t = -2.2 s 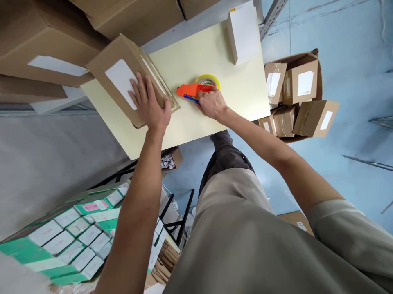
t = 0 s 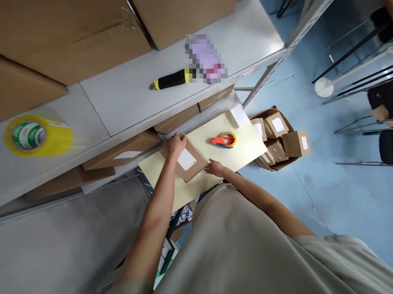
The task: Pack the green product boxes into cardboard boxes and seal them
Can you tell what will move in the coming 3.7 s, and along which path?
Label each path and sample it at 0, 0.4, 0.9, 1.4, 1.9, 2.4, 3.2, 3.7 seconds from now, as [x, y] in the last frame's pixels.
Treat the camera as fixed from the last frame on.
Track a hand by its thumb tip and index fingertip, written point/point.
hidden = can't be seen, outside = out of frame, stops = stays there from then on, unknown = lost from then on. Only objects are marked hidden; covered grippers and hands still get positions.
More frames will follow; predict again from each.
small cardboard box with white labels: [185, 158] [195, 166] [199, 172] [193, 168] stops
orange and blue tape dispenser: [224, 140] [224, 140] [224, 140] [224, 140] [225, 139] [223, 139] [164, 132] [114, 92]
left hand: [186, 136]/[181, 134] [176, 164]/[176, 167] [195, 175]/[193, 175] [195, 184]/[185, 179] [184, 187]/[179, 183] [200, 165]/[204, 163] [168, 164]/[166, 154] [173, 182]/[180, 173]
right hand: [209, 158]/[204, 161] [218, 160]/[215, 161] [214, 160]/[218, 165] [216, 171]/[210, 161] [227, 150]/[225, 141] [224, 146]/[223, 142] [165, 153]/[169, 142] [122, 107]/[110, 88]

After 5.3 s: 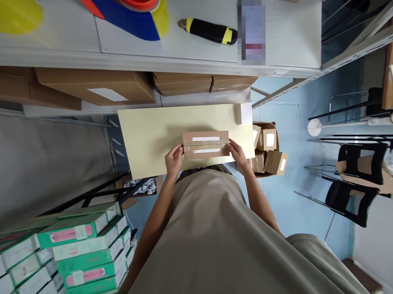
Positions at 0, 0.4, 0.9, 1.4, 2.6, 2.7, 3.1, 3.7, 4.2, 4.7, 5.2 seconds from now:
small cardboard box with white labels: [206, 145] [203, 144] [214, 138] [214, 141] [207, 136] stops
left hand: [182, 147]/[181, 144] [191, 158]/[185, 150] [196, 144]/[195, 149] [197, 143]/[192, 140] [196, 140]/[185, 142] [200, 139]/[185, 138] [240, 126]/[237, 115] [244, 129]/[244, 121] [245, 128]/[245, 120] [244, 126]/[243, 117] [238, 127]/[240, 109]

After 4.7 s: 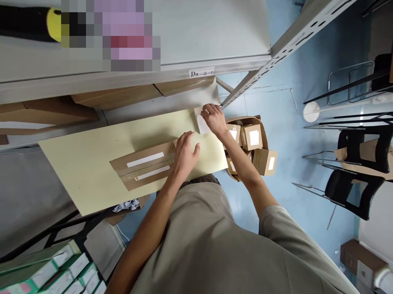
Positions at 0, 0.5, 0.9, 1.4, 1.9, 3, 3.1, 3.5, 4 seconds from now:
white label with yellow corner mark: [206, 121] [208, 127] [211, 143] [211, 144] [222, 154] [149, 232] [150, 235] [151, 242] [147, 248]
left hand: [197, 144]/[195, 132] [196, 142]/[194, 119] [196, 144]/[197, 123] [197, 144]/[199, 124] [199, 144]/[200, 128] [170, 228]/[173, 216] [169, 228]/[171, 218] [171, 233]/[172, 226] [171, 239]/[171, 232]
right hand: [202, 113]/[200, 115] [212, 143]/[207, 142] [210, 151]/[206, 150] [211, 155]/[208, 157] [220, 161]/[217, 163] [167, 177]/[189, 173] [169, 176]/[190, 173] [175, 174]/[194, 172] [169, 177]/[191, 174]

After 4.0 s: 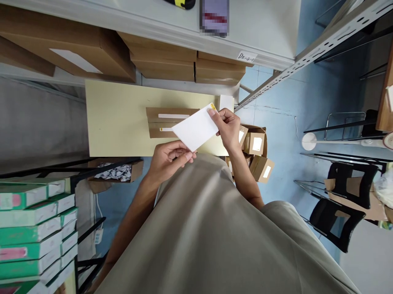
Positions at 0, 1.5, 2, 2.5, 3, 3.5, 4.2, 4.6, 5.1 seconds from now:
white label with yellow corner mark: [195, 128] [181, 137] [175, 126] [156, 125] [162, 124] [169, 139] [172, 144] [173, 123] [175, 123]
label backing paper: hidden [174, 136] [93, 112] outside hidden hidden hidden hidden hidden
left hand: [194, 155]/[193, 154] [171, 144]/[171, 143] unknown
right hand: [210, 107]/[217, 122] [186, 135]/[190, 141] [178, 121]/[187, 130] [162, 122]/[170, 131] [152, 144]/[153, 146] [186, 131]/[190, 136] [187, 149]/[189, 154] [184, 117]/[189, 122] [186, 117]/[190, 121]

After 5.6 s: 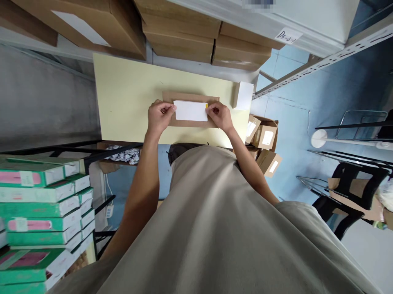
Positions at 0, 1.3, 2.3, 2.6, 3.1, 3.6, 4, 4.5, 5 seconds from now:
white label with yellow corner mark: [190, 111] [192, 112] [189, 104] [181, 101] [169, 98] [162, 97] [155, 97] [132, 96] [132, 96]
left hand: [176, 106]/[173, 109] [174, 106]/[174, 108] [174, 107]/[176, 109] [175, 107]/[177, 109] [173, 109]/[173, 111] [174, 110]/[172, 112] [174, 110]/[171, 112] [175, 126]/[179, 105] [162, 131]/[169, 110]
right hand: [204, 108]/[207, 112] [206, 107]/[207, 111] [165, 125]/[177, 103] [171, 123]/[184, 105] [168, 121]/[177, 102] [169, 116]/[182, 103] [195, 122]/[207, 111] [182, 126]/[193, 114] [166, 125]/[179, 111]

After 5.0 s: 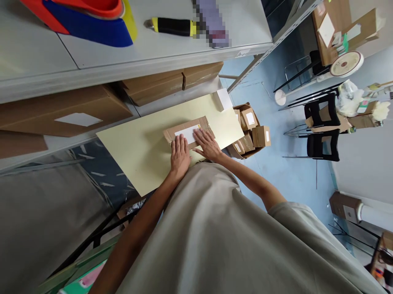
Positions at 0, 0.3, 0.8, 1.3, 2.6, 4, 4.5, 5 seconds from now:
small cardboard box with white labels: [188, 135] [188, 135] [189, 137] [211, 140] [273, 130] hidden hidden hidden
white label with yellow corner mark: [188, 135] [188, 135] [192, 138] [217, 138] [274, 129] hidden hidden hidden
left hand: [191, 155]/[186, 137] [189, 158]/[186, 139] [180, 155]/[167, 145] [194, 146]/[192, 147] [263, 135]/[262, 134] [181, 252]/[178, 239] outside unknown
right hand: [191, 149]/[192, 134] [196, 150]/[194, 136] [209, 134]/[211, 128] [229, 145]/[231, 153] [273, 143]/[266, 145] [187, 229]/[183, 218] outside/[158, 292] outside

